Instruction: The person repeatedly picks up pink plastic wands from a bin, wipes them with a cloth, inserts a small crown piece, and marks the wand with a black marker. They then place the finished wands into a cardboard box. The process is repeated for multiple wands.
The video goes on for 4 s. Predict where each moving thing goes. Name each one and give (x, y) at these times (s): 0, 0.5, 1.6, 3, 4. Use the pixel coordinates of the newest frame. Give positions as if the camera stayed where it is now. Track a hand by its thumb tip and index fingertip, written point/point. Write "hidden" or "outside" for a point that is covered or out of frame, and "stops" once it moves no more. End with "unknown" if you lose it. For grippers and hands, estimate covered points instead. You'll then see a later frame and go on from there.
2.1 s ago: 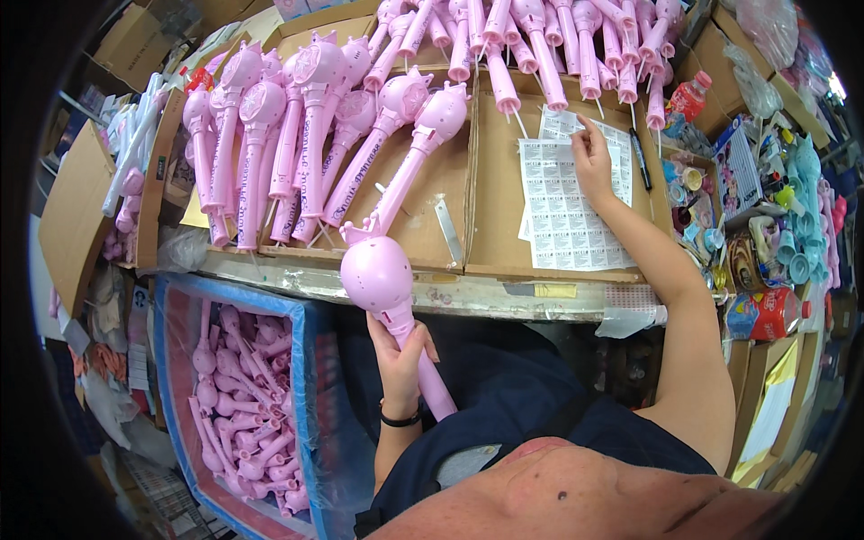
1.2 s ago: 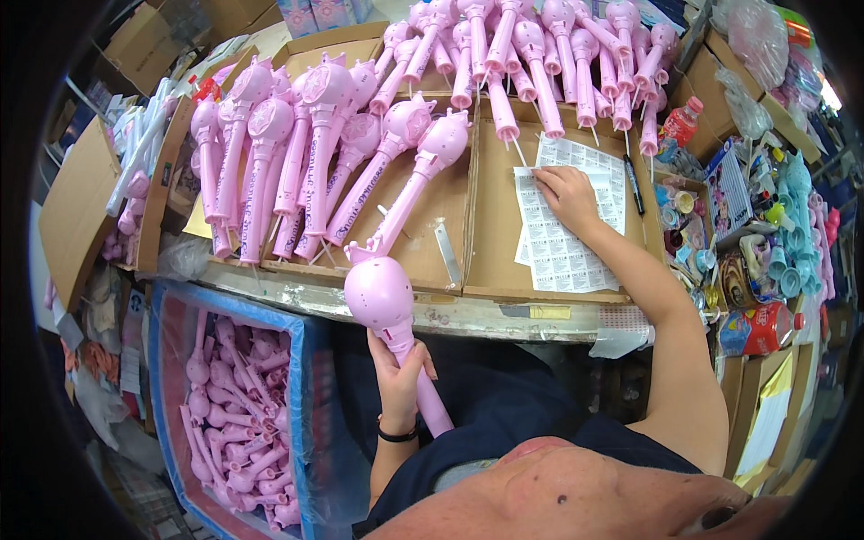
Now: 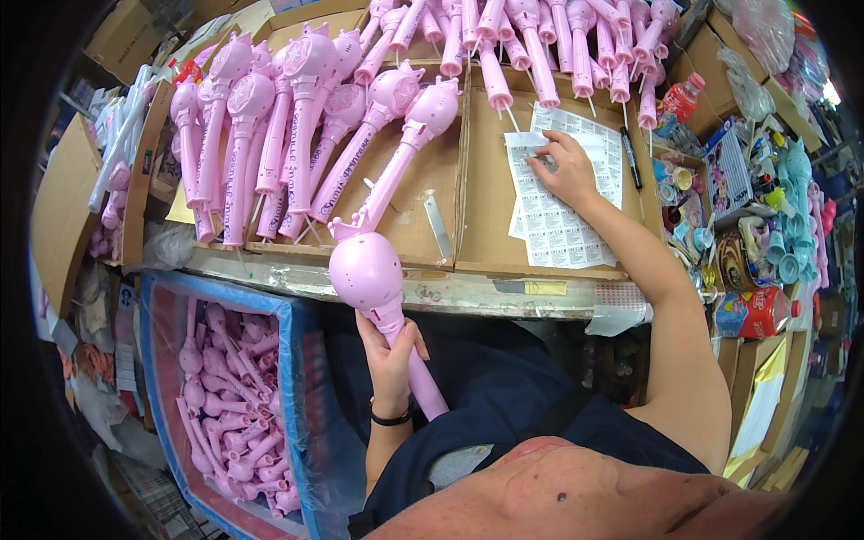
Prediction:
pink crowned wand: (386, 317) (385, 317) (386, 317) (412, 311) (328, 299)
small label sticker: hidden hidden hidden (417, 256) (250, 273)
right hand: (533, 161)/(543, 153) (537, 162)/(528, 133) (530, 180)/(534, 137) (425, 249)/(443, 160) (452, 376)/(436, 290)

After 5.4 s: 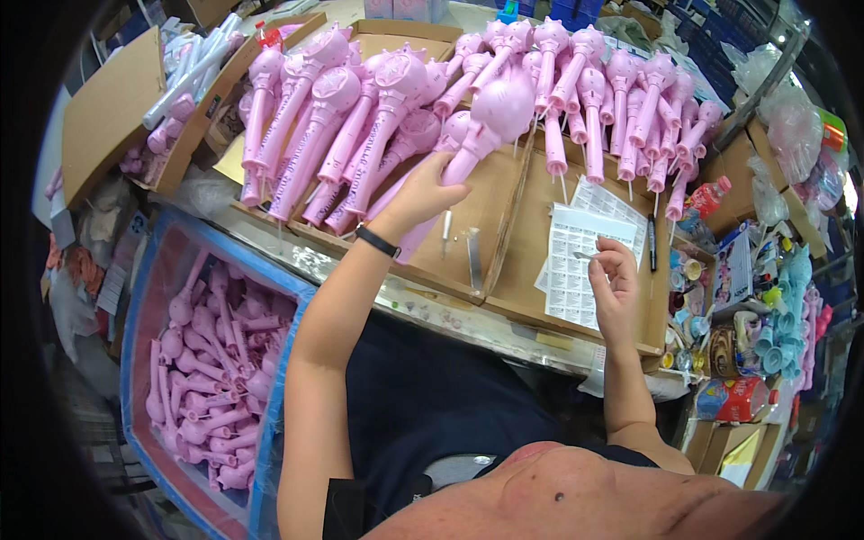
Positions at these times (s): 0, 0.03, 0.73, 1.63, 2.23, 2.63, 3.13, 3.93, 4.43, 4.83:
pink crowned wand: (464, 159) (464, 150) (445, 342) (449, 343) (447, 343) (452, 345) (441, 328) (639, 67) (649, 90) (649, 90)
small label sticker: (583, 255) (584, 253) (469, 290) (478, 291) (467, 296) (475, 289) (412, 293) hidden hidden hidden
left hand: (463, 190)/(459, 167) (467, 181)/(462, 155) (435, 321)/(465, 311) (437, 319)/(466, 316) (436, 318)/(468, 319) (447, 328)/(456, 296) (385, 288)/(393, 247) (478, 324)/(470, 286) (470, 317)/(468, 285) (472, 307)/(479, 292)
right hand: (590, 264)/(593, 258) (589, 262)/(592, 257) (476, 284)/(484, 281) (479, 282)/(481, 281) (473, 296)/(478, 280) (455, 289)/(460, 231) (447, 340)/(488, 269) (625, 74)/(645, 81) (624, 230)/(631, 222) (619, 239)/(635, 227)

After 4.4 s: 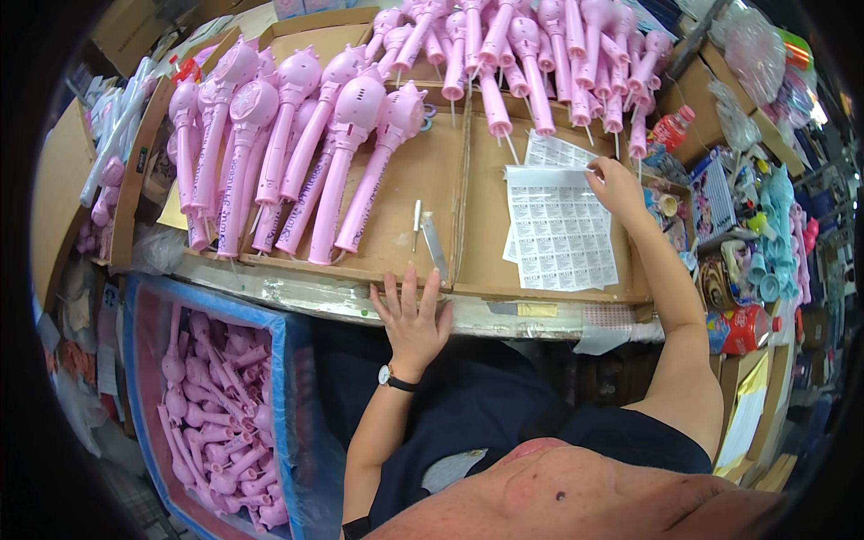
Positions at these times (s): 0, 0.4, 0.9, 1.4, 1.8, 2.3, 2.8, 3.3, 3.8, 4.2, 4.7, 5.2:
sheet of label stickers: (560, 228) (555, 224) (452, 389) (365, 378) (375, 371) (409, 385) (424, 387) (441, 356) (474, 298) stops
left hand: (446, 304)/(434, 273) (443, 296)/(446, 279) (420, 314)/(347, 273) (340, 373)/(321, 347) (341, 380)/(329, 364) (407, 373)/(388, 355) (384, 385)/(381, 376) (358, 334)/(362, 342) (442, 259)/(427, 269) (442, 258)/(427, 270) (444, 254)/(430, 266) (445, 251)/(430, 265)
right hand: (588, 177)/(594, 168) (584, 187)/(599, 172) (581, 229)/(577, 202) (433, 316)/(415, 295) (440, 318)/(430, 299) (430, 348)/(430, 337) (441, 330)/(432, 326) (483, 279)/(478, 279) (510, 257)/(509, 239) (504, 252)/(500, 236) stops

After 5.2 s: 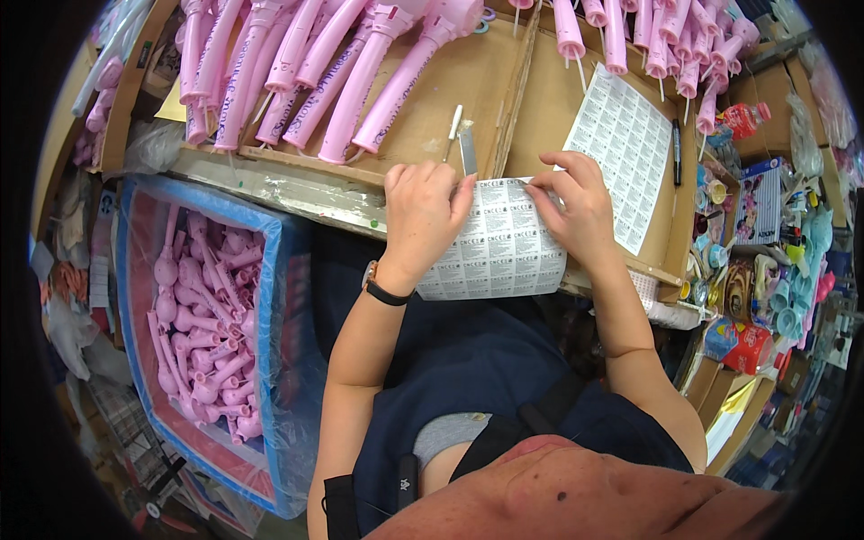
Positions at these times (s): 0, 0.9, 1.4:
scrap of white backing paper: hidden (510, 140) (558, 124)
left hand: (470, 179)/(448, 193) (474, 177)/(454, 188) (498, 167)/(480, 173)
right hand: (537, 189)/(543, 183) (535, 184)/(514, 153) (552, 165)/(556, 134)

